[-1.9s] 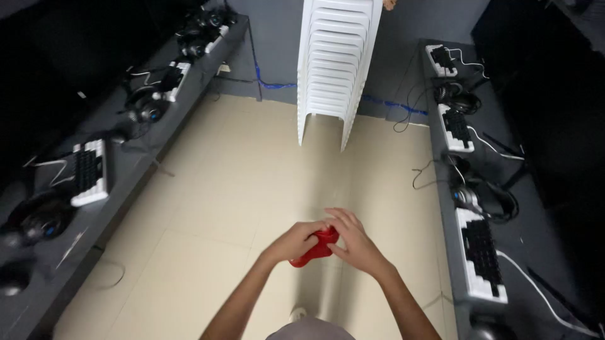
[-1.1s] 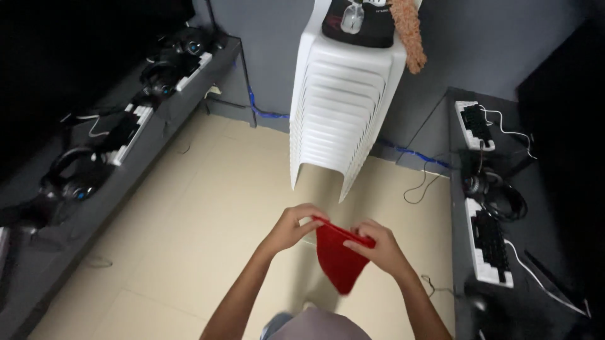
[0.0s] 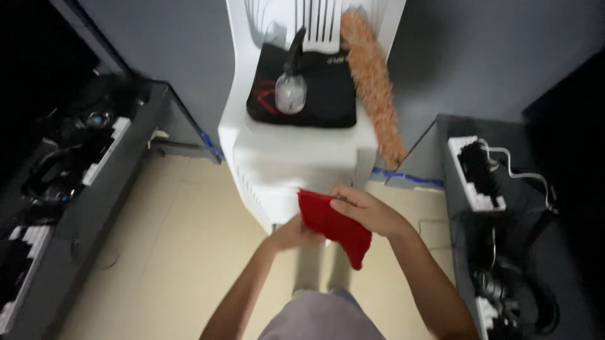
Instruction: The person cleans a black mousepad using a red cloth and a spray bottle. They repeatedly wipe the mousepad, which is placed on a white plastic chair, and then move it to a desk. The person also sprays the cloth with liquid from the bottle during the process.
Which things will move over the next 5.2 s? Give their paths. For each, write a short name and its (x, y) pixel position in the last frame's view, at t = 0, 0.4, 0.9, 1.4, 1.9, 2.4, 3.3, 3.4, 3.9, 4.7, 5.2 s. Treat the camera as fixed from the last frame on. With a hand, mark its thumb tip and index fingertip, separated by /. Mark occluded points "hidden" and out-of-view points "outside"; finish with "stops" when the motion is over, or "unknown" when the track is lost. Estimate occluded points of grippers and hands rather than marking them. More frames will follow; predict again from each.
red cloth: (335, 225) (321, 209) (316, 209) (339, 200) (325, 180) (309, 175) (301, 186) (295, 190) (271, 192) (270, 185) (267, 200)
clear spray bottle with black nozzle: (291, 83) (291, 83) (291, 83) (291, 83) (291, 83) (291, 83) (291, 83) (329, 100) (356, 198) (353, 234) (327, 255)
left hand: (325, 239)/(327, 213) (301, 201)/(309, 196) (269, 194)/(284, 180) (322, 198)/(327, 189) (294, 167)/(290, 162) (301, 171)/(288, 152) (289, 164)/(284, 158) (274, 170)/(276, 165) (242, 182)/(255, 172) (237, 174)/(248, 165) (241, 183)/(254, 175)
right hand: (335, 201)/(330, 207) (352, 177)/(339, 170) (353, 209)/(339, 188) (362, 167)/(369, 125) (357, 166)/(355, 149) (344, 168)/(337, 155) (309, 88)/(350, 43) (304, 84)/(337, 46) (331, 188)/(316, 185) (335, 222)/(329, 219) (320, 233)/(310, 223)

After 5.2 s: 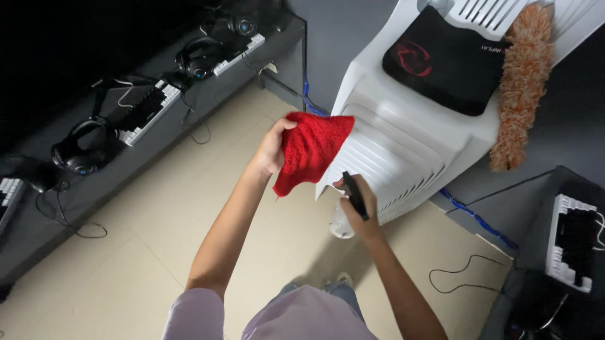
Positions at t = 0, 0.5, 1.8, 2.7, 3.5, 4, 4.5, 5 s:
red cloth: (310, 149) (292, 158) (283, 179) (302, 179) (402, 296) outside outside (463, 334)
clear spray bottle with black nozzle: (347, 212) (311, 203) (305, 233) (315, 253) outside outside outside outside
left hand: (294, 123)/(308, 122) (276, 137)/(290, 126) (273, 158)/(289, 150) (295, 165)/(309, 160) (408, 284)/(419, 289) outside outside (492, 325)/(495, 330)
right hand: (346, 199)/(341, 185) (318, 195)/(319, 173) (309, 218)/(309, 205) (317, 236)/(315, 229) (417, 329)/outside outside outside outside/(448, 338)

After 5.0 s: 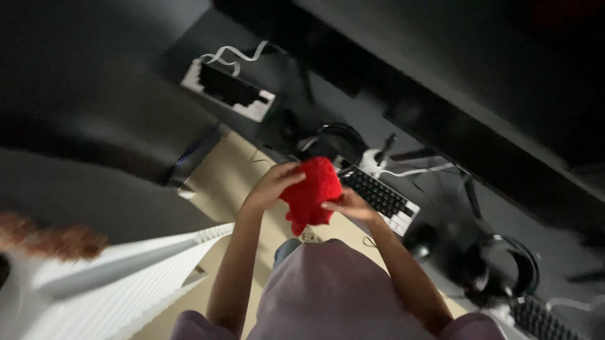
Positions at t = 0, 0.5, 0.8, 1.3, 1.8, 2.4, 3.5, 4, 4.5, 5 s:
red cloth: (313, 193) (246, 190) (164, 258) outside outside (230, 241) (121, 296) outside outside outside
orange fluffy duster: (47, 239) (47, 239) (47, 239) (47, 239) (52, 178) (263, 124) (261, 144) stops
left hand: (302, 175)/(308, 170) (244, 198)/(238, 184) (216, 234)/(169, 214) outside (89, 284)/(89, 266) (230, 207)/(232, 197) (118, 283)/(92, 271) outside outside outside
right hand: (323, 207)/(319, 198) (280, 173)/(279, 153) (229, 216)/(207, 187) (155, 280)/(125, 275) (157, 228)/(137, 192) (289, 171)/(294, 154) (194, 217)/(178, 201) outside outside outside

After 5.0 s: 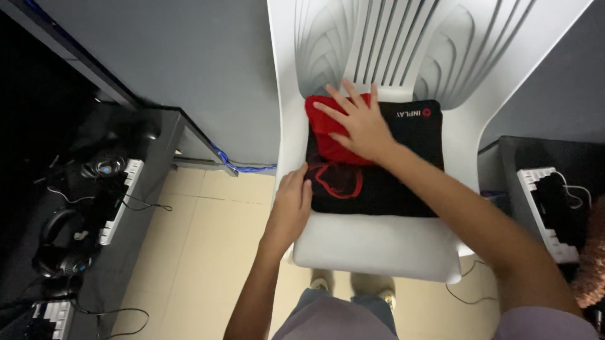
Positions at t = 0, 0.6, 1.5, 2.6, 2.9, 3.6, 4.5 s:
red cloth: (338, 128) (409, 109) (455, 135) (492, 219) stops
black mousepad with red logo: (376, 159) (376, 159) (389, 153) (452, 260) (531, 312) (558, 304) (566, 287)
left hand: (307, 181)/(304, 164) (323, 185)/(306, 163) (338, 151)/(330, 147) (423, 295)/(435, 261) (515, 328)/(502, 315) (504, 265)/(489, 260) (509, 245)/(495, 242)
right hand: (333, 139)/(317, 105) (389, 133)/(379, 98) (434, 150)/(438, 111) (517, 294)/(536, 265) outside/(563, 327) outside outside

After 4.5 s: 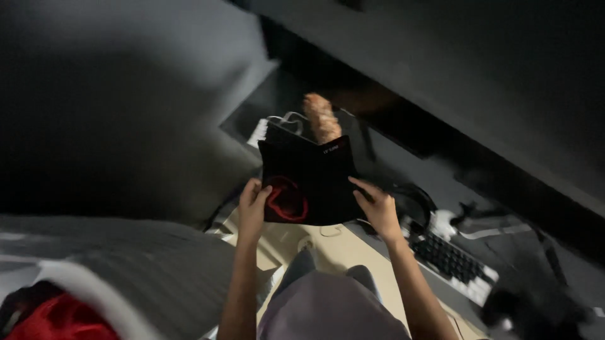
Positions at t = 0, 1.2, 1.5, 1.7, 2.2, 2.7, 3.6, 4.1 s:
red cloth: (61, 319) (61, 319) (61, 319) (61, 319) (119, 193) (48, 235) (135, 266) (160, 204)
black mousepad with red logo: (308, 181) (460, 239) stops
left hand: (267, 187)/(260, 193) (404, 247)/(403, 234) (367, 262)/(369, 248) (302, 250)/(306, 231) (105, 318)/(41, 310) (111, 322)/(35, 320) (98, 324)/(68, 330) (88, 324)/(61, 337)
right hand: (356, 193)/(354, 178) (441, 279)/(460, 265) (369, 262)/(371, 237) (302, 246)/(292, 216) (141, 224)/(101, 203) (44, 261)/(3, 258) (115, 283)/(66, 293) (143, 242)/(98, 240)

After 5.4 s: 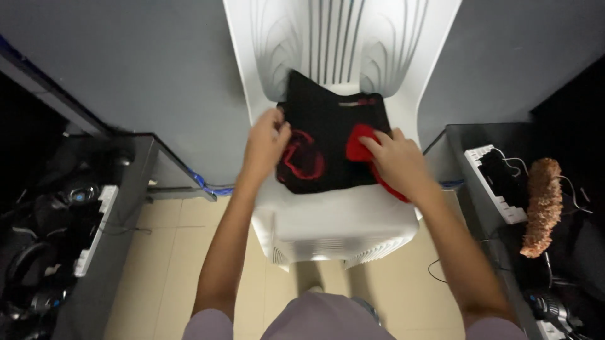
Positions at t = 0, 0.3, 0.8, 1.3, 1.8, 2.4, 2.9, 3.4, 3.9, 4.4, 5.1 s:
red cloth: (369, 153) (355, 143) (311, 115) (311, 115) (311, 115) (311, 115) (348, 154) (304, 140) (316, 185) (332, 193) (362, 181)
black mousepad with red logo: (329, 134) (291, 100) (466, 230) outside outside outside hidden hidden hidden hidden hidden
left hand: (286, 125)/(280, 121) (288, 104)/(279, 101) (386, 205)/(381, 186) (476, 323)/(469, 313) outside (449, 297)/(455, 288) (332, 206)/(327, 183) (327, 226)/(284, 174) (326, 225)/(296, 173) (324, 219)/(305, 190) (324, 215)/(306, 195)
right hand: (377, 163)/(364, 142) (350, 152)/(356, 129) (425, 244)/(429, 209) outside outside (444, 309)/(458, 286) (377, 181)/(386, 143) (317, 155)/(315, 136) (324, 191)/(315, 174) (342, 205)/(319, 186) (385, 189)/(357, 175)

